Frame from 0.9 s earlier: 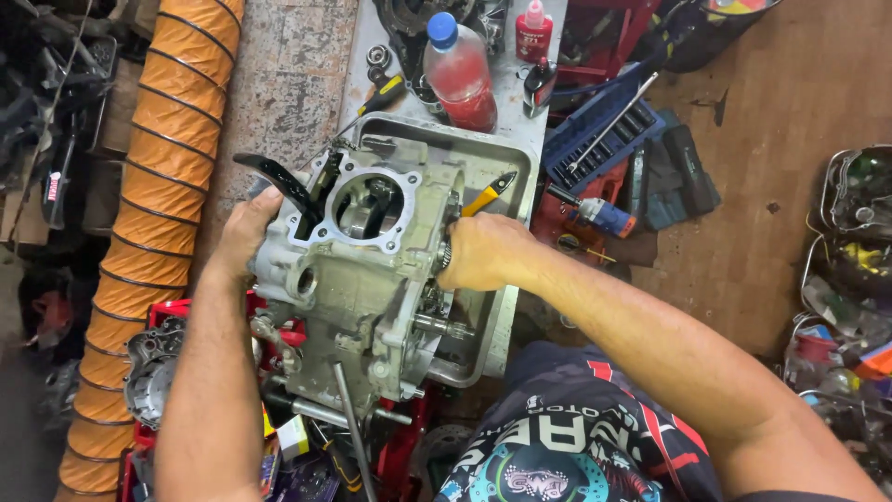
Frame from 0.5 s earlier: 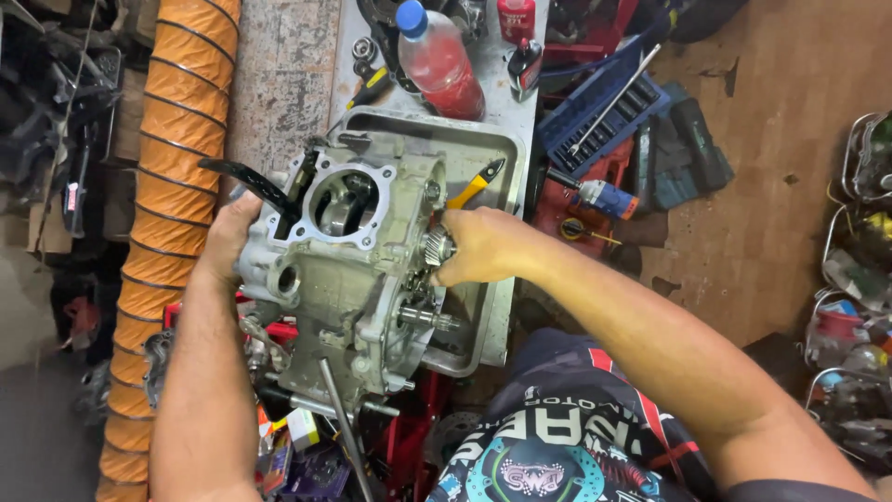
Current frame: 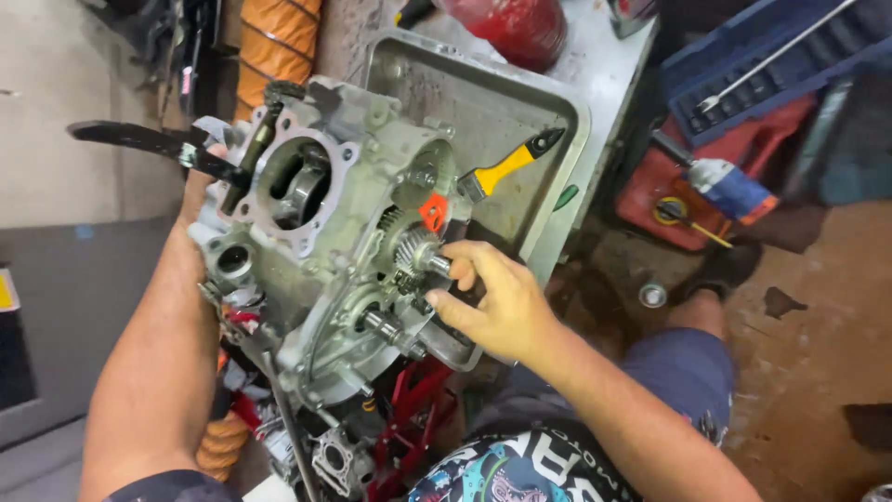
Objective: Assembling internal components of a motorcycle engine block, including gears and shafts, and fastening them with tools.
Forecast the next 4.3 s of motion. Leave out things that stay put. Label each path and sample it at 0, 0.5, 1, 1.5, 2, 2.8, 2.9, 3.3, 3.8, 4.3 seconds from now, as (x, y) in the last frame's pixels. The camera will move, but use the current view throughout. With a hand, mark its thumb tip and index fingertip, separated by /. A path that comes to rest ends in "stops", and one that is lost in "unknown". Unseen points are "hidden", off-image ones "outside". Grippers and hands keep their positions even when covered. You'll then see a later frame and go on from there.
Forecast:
silver engine crankcase: (328, 244) (297, 245) (337, 247) (342, 240) (353, 243) (350, 245) (341, 251) (346, 253) (336, 251) (334, 252)
dark metal timing chain: (283, 95) (283, 95) (283, 95) (270, 84) (266, 81) (250, 122) (267, 129) (244, 132) (268, 112) (272, 117)
left hand: (263, 185)/(278, 180) (266, 194)/(277, 188) (292, 206)/(302, 198) (295, 172)/(305, 164) (271, 162)/(281, 159) (241, 143)/(275, 148) (245, 137)/(274, 160) (258, 138)/(276, 174) (242, 125)/(278, 158) (247, 126)/(260, 167)
right hand: (437, 296)/(449, 253) (478, 265)/(478, 242) (334, 37)/(272, 28) (298, 72)/(260, 57) (270, 38)/(254, 66) (259, 98)/(247, 107) (266, 98)/(260, 98) (259, 142)/(266, 107) (342, 183)/(310, 175) (324, 176)/(320, 167)

